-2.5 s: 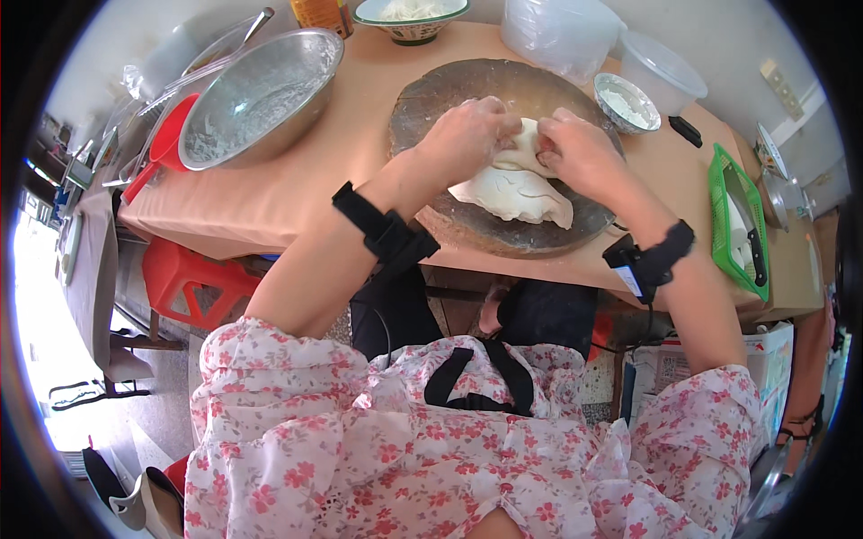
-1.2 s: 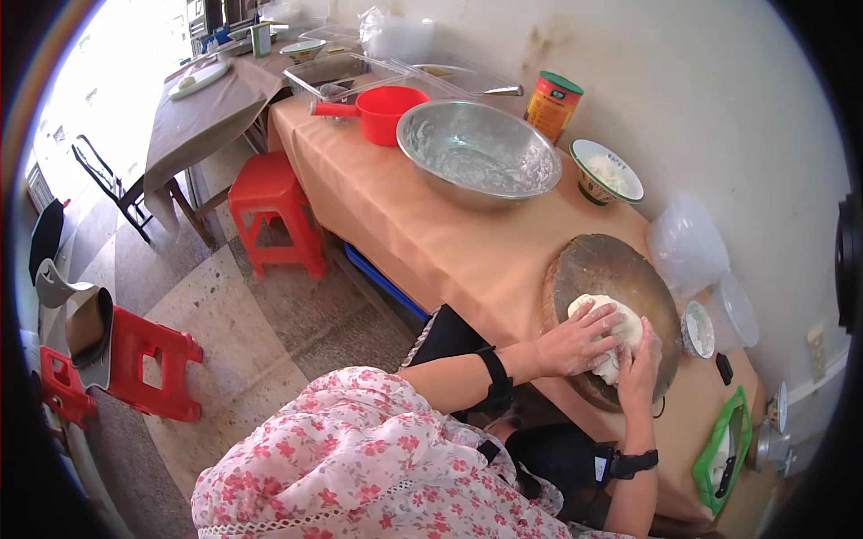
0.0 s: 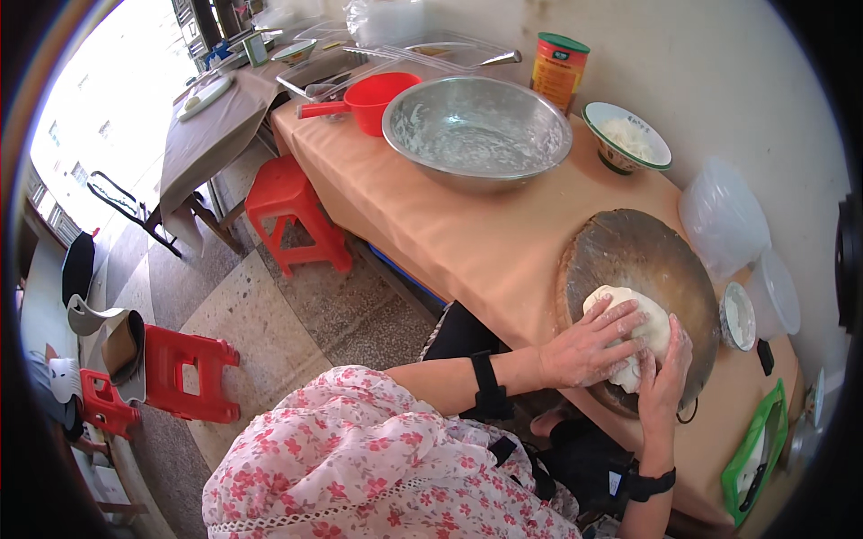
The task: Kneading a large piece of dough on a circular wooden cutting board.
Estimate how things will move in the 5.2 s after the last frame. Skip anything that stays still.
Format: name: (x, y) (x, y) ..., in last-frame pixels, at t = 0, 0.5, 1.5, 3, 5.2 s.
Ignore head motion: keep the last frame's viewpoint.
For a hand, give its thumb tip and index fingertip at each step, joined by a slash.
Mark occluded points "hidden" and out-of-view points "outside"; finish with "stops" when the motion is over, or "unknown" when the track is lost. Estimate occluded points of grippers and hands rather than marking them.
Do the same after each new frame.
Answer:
large piece of white dough: (628, 333) (628, 333) (626, 353) (618, 339) (615, 331)
left hand: (617, 365)/(640, 344) (617, 364)/(639, 343) (638, 340)/(649, 300) (605, 337)/(638, 321) unknown
right hand: (644, 350)/(672, 318) (645, 350)/(673, 317) (653, 342)/(667, 302) (637, 366)/(641, 354) unknown

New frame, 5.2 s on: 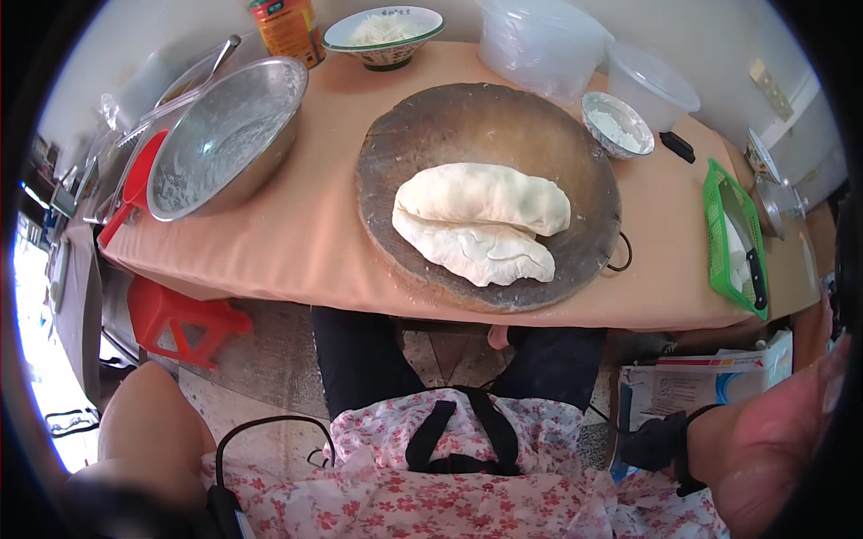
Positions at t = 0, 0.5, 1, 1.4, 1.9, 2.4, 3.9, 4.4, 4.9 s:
large piece of white dough: (480, 221) (480, 221) (495, 234) (501, 246) (479, 221) (460, 254) (443, 151) (415, 165) (463, 202)

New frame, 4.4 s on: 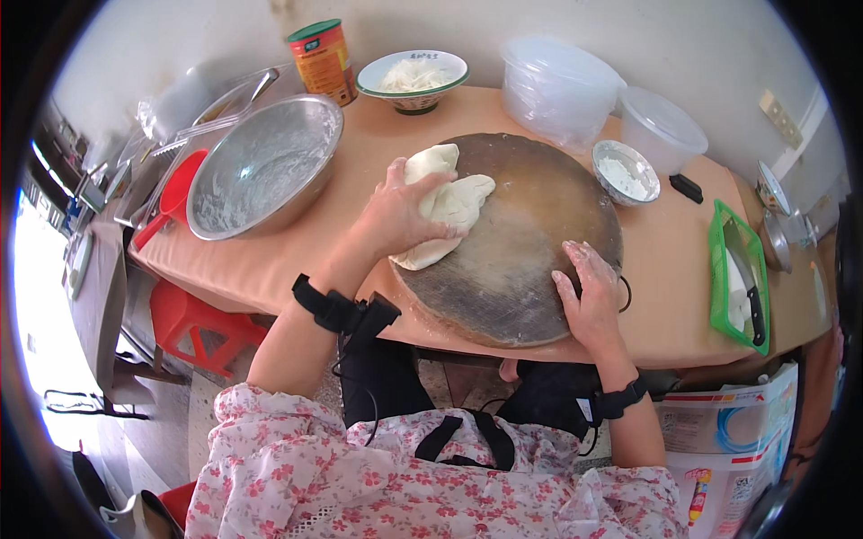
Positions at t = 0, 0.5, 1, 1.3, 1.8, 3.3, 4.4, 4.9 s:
large piece of white dough: (440, 206) (491, 245) (508, 186) (529, 184) (504, 237) (490, 274) (495, 267) (500, 272)
left hand: (456, 232)/(446, 178) (484, 259)/(489, 224) (511, 162)/(506, 127) (520, 175)/(498, 138) (460, 271)/(480, 214) (495, 342)/(525, 296) (494, 244)/(508, 210) (481, 250)/(493, 217)
right hand: (557, 277)/(568, 248) (556, 276)/(565, 248) (558, 276)/(565, 252) (558, 277)/(561, 256) (562, 277)/(564, 256) (528, 282)/(503, 258) (540, 270)/(527, 257) (564, 263)/(547, 249)

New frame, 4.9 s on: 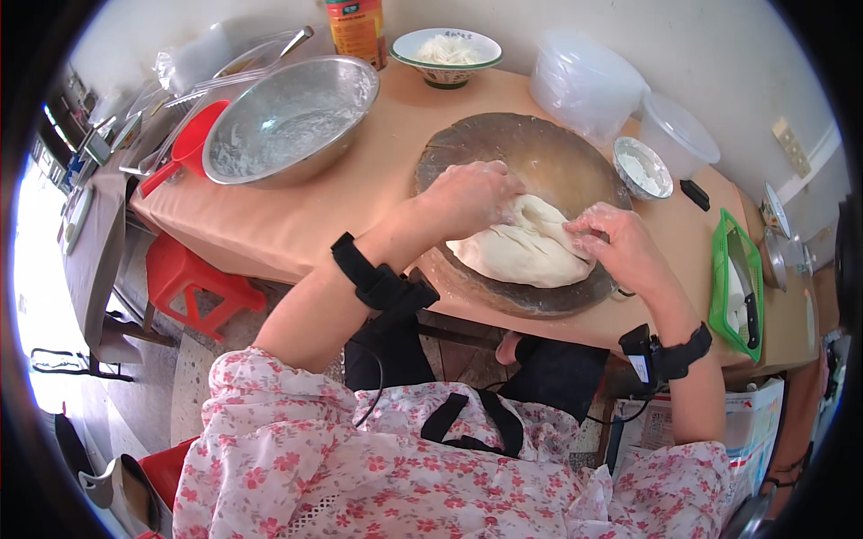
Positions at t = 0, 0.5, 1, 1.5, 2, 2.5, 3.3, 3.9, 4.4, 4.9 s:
large piece of white dough: (522, 245) (518, 240) (526, 234) (526, 241) (520, 228) (539, 245) (532, 233) (536, 227) (530, 234) (531, 247)
left hand: (507, 221)/(520, 192) (511, 209)/(519, 186) (522, 196)/(535, 178) (502, 223)/(503, 215) (515, 187)/(515, 181) (500, 239)/(530, 226) (516, 223)/(517, 215) (519, 212)/(516, 203) (529, 211)/(533, 164) (514, 252)/(535, 216)
right hand: (586, 242)/(571, 228) (564, 211)/(562, 209) (590, 214)/(573, 183) (563, 232)/(556, 230) (553, 196)/(550, 194) (573, 248)/(582, 234) (539, 237)/(553, 226) (544, 223)/(560, 212) (553, 225)/(559, 207) (551, 259)/(551, 232)

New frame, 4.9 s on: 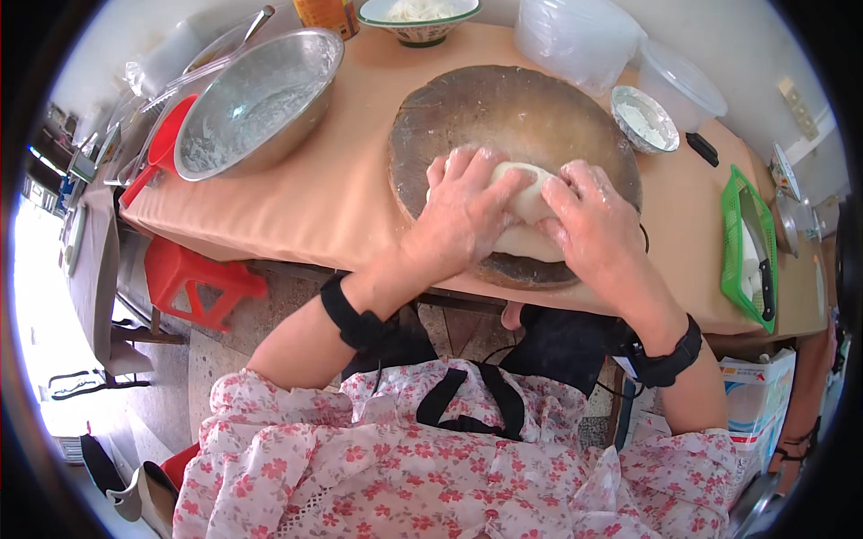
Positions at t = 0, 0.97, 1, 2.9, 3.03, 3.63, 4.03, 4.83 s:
large piece of white dough: (520, 210) (516, 207) (516, 211) (515, 211) (520, 212) (569, 164) (526, 159) (527, 156)
left hand: (503, 216)/(523, 174) (505, 258)/(527, 174) (501, 269)/(524, 185) (473, 250)/(486, 158) (472, 249)/(486, 163) (507, 142)/(525, 76) (491, 219)/(498, 166) (516, 237)/(536, 173)
right hand: (544, 222)/(543, 191) (553, 243)/(566, 182) (550, 254)/(566, 191) (555, 262)/(582, 189) (550, 269)/(583, 195) (578, 243)/(628, 188) (548, 285)/(558, 252) (576, 261)/(579, 235)

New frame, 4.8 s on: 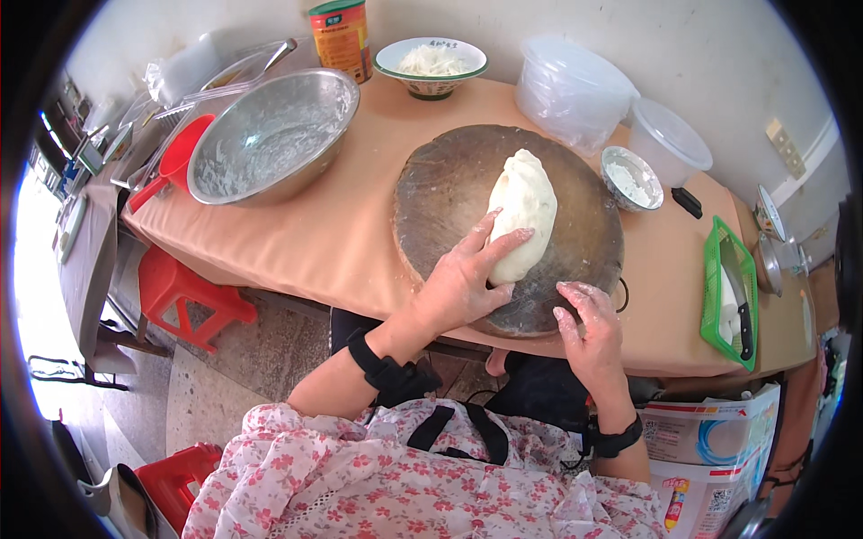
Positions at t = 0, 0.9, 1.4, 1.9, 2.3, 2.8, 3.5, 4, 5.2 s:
large piece of white dough: (520, 216) (514, 217) (519, 220) (537, 218) (528, 237) (522, 243) (531, 247) stops
left hand: (506, 289)/(527, 232) (516, 293)/(511, 224) (514, 295)/(530, 231) (511, 291)/(554, 265) (532, 338)/(565, 304) (499, 279)/(521, 238) (494, 297)/(502, 260) (485, 309)/(492, 271) (498, 312)/(512, 272)
right hand: (560, 312)/(563, 289) (513, 215)/(510, 187) (526, 188)/(523, 161) (563, 206)/(564, 174) (554, 240)/(557, 186) (553, 272)/(563, 221) (595, 239)/(589, 229) (642, 196)/(641, 191) (606, 205)/(599, 202)

